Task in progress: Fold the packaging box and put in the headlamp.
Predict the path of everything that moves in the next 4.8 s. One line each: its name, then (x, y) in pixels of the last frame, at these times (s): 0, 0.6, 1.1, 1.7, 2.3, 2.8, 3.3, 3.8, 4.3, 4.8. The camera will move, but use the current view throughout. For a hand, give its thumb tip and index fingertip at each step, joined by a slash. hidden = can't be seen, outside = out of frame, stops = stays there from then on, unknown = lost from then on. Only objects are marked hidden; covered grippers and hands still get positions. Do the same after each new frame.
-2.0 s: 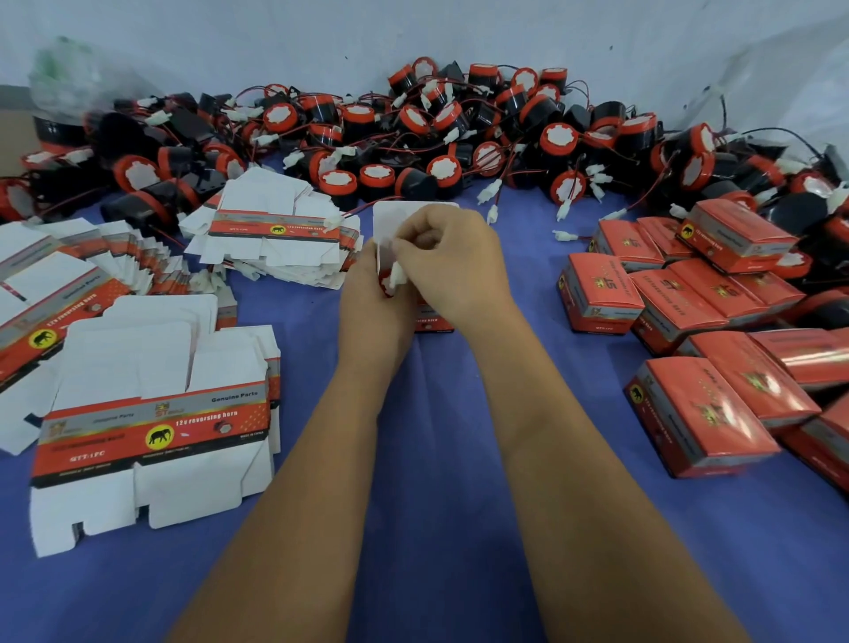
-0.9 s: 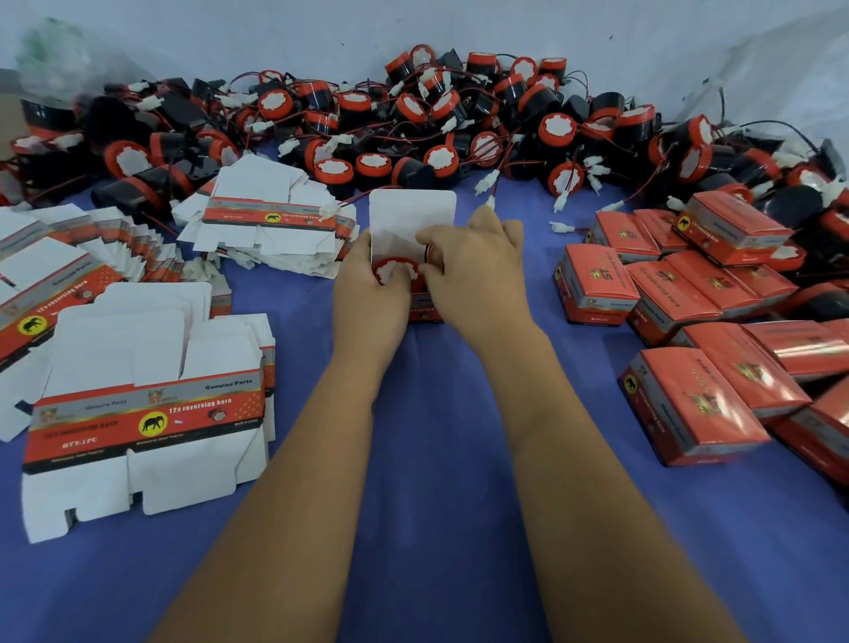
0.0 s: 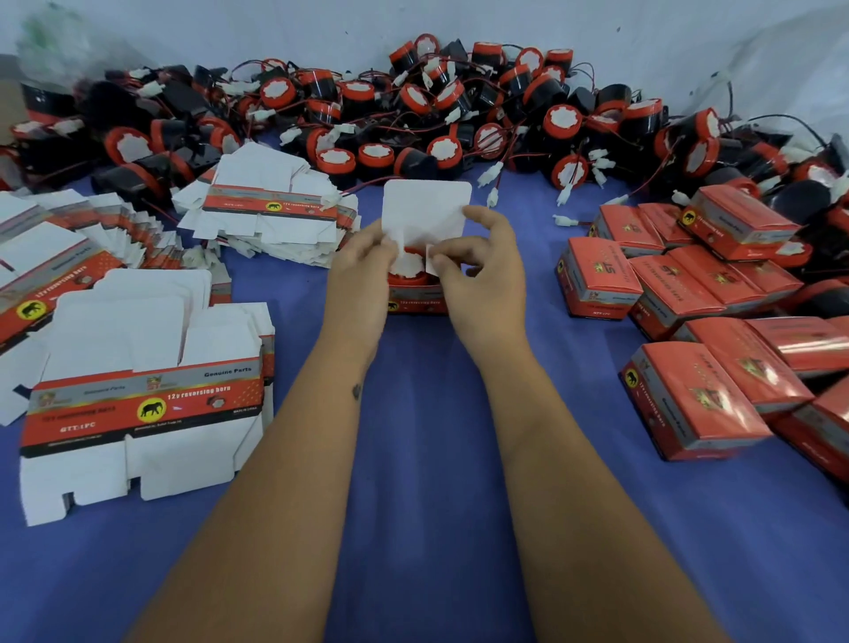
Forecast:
red packaging box: (419, 269) (419, 279) (430, 282) (433, 270) (443, 268) (624, 225) (639, 241) stops
red packaging box: (269, 203) (269, 203) (269, 203) (269, 203) (269, 203) (269, 203) (269, 203) (287, 214) (461, 221) (438, 228)
left hand: (388, 245)/(403, 221) (400, 249)/(406, 233) (416, 258)/(425, 235) (417, 273)/(412, 239) (411, 270)/(428, 248) (417, 284)/(438, 277) (382, 277)/(380, 239) (331, 257)/(325, 234) (461, 225)/(475, 227) (440, 262)/(457, 243)
right hand: (441, 258)/(465, 211) (445, 270)/(433, 256) (441, 264)/(437, 241) (454, 266)/(445, 258) (443, 288)/(460, 268) (612, 235)/(643, 226) (421, 285)/(418, 267) (421, 287)/(418, 277) (470, 227)/(478, 200) (478, 252)/(460, 240)

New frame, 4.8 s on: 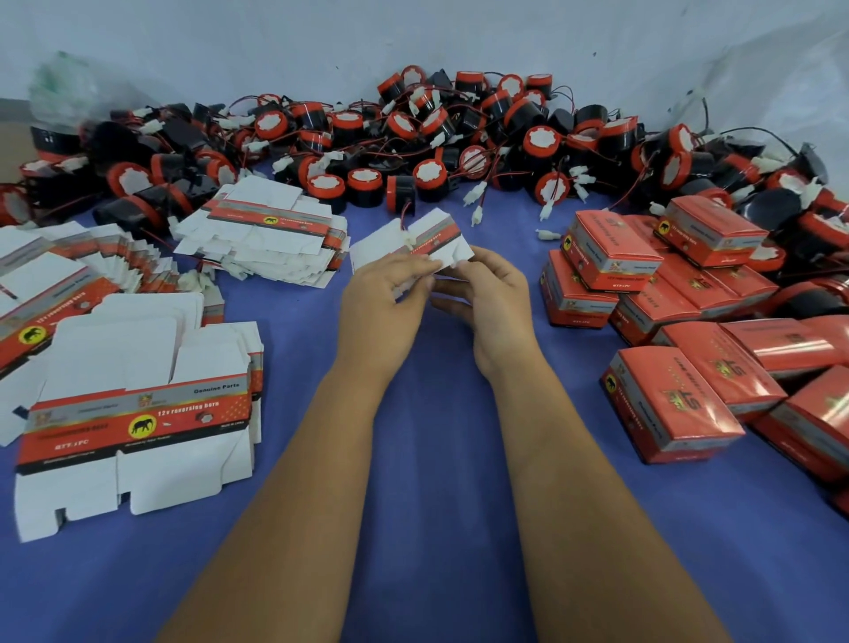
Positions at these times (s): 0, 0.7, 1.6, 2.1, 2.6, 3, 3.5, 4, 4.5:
red packaging box: (418, 245) (421, 255) (425, 275) (394, 273) (393, 275) (427, 274) (427, 279) (422, 282) (409, 283)
left hand: (423, 278)/(438, 259) (465, 305)/(367, 201) (466, 322)/(429, 235) (336, 226)/(352, 222) (320, 215)/(380, 234) (394, 227)/(427, 208) (393, 233)/(423, 214) (395, 256)/(417, 232) (375, 258)/(387, 220)
right hand: (459, 267)/(440, 256) (473, 263)/(465, 244) (481, 262)/(471, 240) (416, 254)/(391, 235) (398, 251)/(420, 242) (438, 238)/(446, 244) (431, 239)/(446, 232) (413, 259)/(426, 229) (422, 265)/(413, 225)

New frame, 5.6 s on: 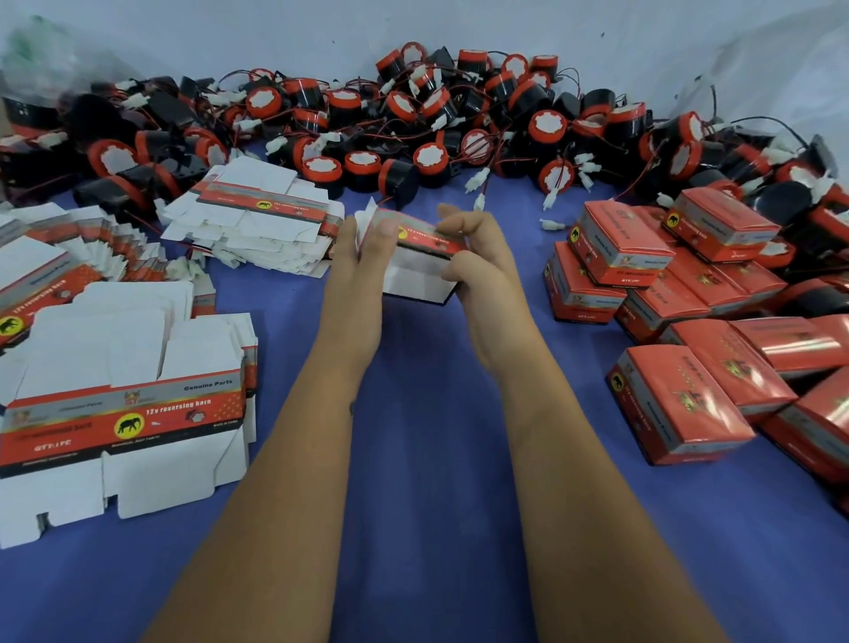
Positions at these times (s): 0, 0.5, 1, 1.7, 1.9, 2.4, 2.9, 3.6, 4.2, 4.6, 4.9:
red packaging box: (418, 255) (347, 235) (284, 217) (349, 236) (349, 237) (400, 245) (394, 249) (413, 280) (415, 281) stops
red and black wired headlamp: (398, 180) (398, 180) (412, 176) (425, 270) (442, 241) (398, 259) (387, 271) (396, 279) (402, 281) (405, 278) hidden
right hand: (443, 272)/(435, 240) (404, 212)/(394, 183) (430, 172)/(432, 201) (412, 285)/(439, 253) (443, 269)/(446, 207) (406, 295)/(396, 226) (406, 299)/(408, 317) (477, 187)/(433, 214) (431, 271)/(435, 263) (429, 268)/(406, 242) (434, 269)/(472, 219)

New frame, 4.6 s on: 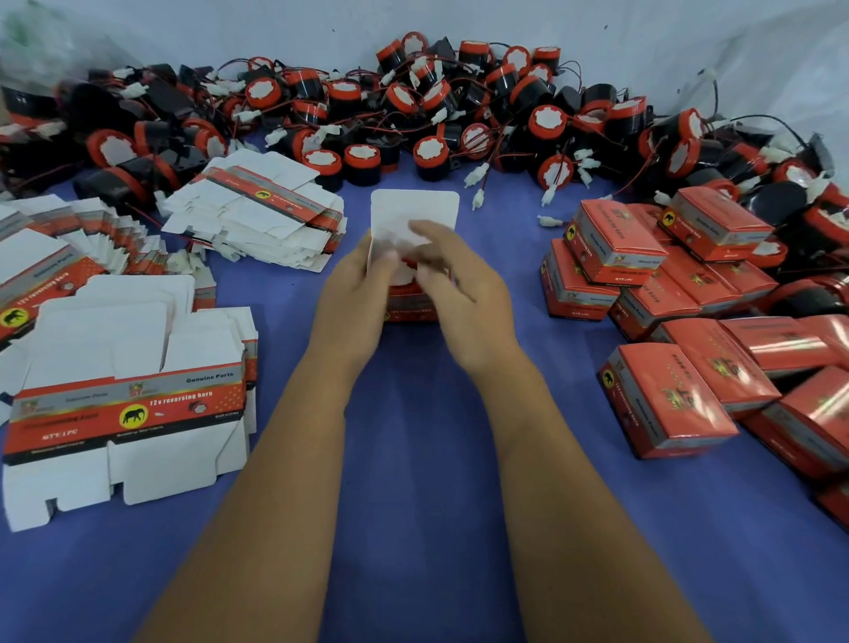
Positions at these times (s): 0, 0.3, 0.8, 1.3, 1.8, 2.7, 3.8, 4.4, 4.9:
red packaging box: (411, 274) (417, 276) (419, 293) (416, 291) (426, 278) (425, 278) (425, 279) (425, 279) (632, 340)
red packaging box: (666, 399) (666, 399) (666, 399) (666, 399) (666, 399) (666, 399) (666, 399) (666, 399) (716, 451)
red packaging box: (716, 363) (716, 363) (716, 363) (716, 363) (716, 363) (716, 363) (716, 363) (716, 363) (730, 376)
left hand: (387, 248)/(415, 239) (395, 265)/(406, 240) (395, 263)/(393, 252) (377, 276)/(398, 255) (408, 283)/(411, 238) (409, 298)/(417, 262) (359, 261)/(371, 235) (323, 271)/(343, 248) (328, 271)/(353, 255)
right hand: (426, 265)/(404, 239) (431, 266)/(469, 216) (434, 275)/(418, 252) (437, 278)/(424, 256) (432, 294)/(436, 245) (441, 275)/(442, 260) (500, 270)/(493, 245) (357, 274)/(376, 226) (540, 267)/(573, 234)

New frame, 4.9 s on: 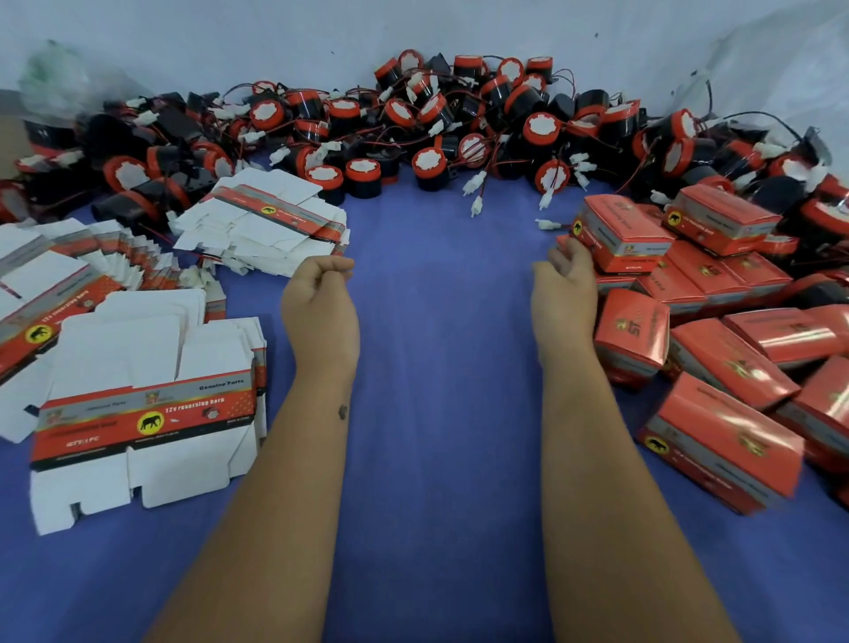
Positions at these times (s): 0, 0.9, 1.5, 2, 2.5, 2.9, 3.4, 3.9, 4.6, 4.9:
red packaging box: (268, 209) (369, 242) (424, 249) (428, 233) (432, 250) (415, 237) (414, 245) (388, 265) (389, 268) (410, 267)
left hand: (332, 280)/(355, 263) (385, 283)/(357, 246) (398, 247)/(395, 247) (415, 262)/(393, 214) (389, 276)/(393, 233) (425, 277)/(387, 244) (380, 265)/(368, 202) (338, 244)/(356, 225) (294, 229)/(370, 227) (365, 229)/(384, 230)
right hand: (538, 269)/(570, 236) (416, 298)/(408, 280) (411, 265)/(423, 252) (447, 274)/(452, 254) (458, 265)/(472, 263) (438, 281)/(456, 263) (470, 274)/(460, 221) (397, 323)/(416, 227) (383, 302)/(408, 248) (399, 265)/(416, 256)

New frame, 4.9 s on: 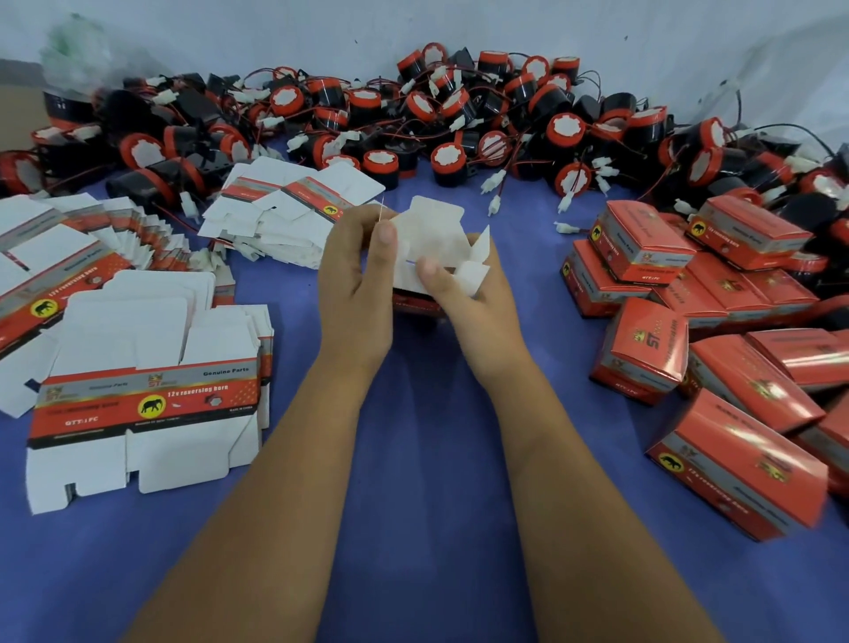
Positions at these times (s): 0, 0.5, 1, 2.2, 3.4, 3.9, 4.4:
red packaging box: (428, 261) (433, 268) (441, 270) (426, 284) (436, 211) (403, 195) (373, 181)
red and black wired headlamp: (448, 162) (448, 162) (448, 162) (448, 162) (448, 162) (448, 165) (449, 195)
left hand: (383, 220)/(402, 223) (418, 255)/(412, 230) (410, 239)/(431, 206) (405, 277)/(414, 247) (459, 209)/(412, 197) unknown
right hand: (416, 259)/(432, 252) (444, 256)/(451, 232) (449, 269)/(452, 237) (435, 283)/(437, 245) (479, 220)/(480, 206) (436, 161)/(490, 118) (423, 199)/(450, 205)

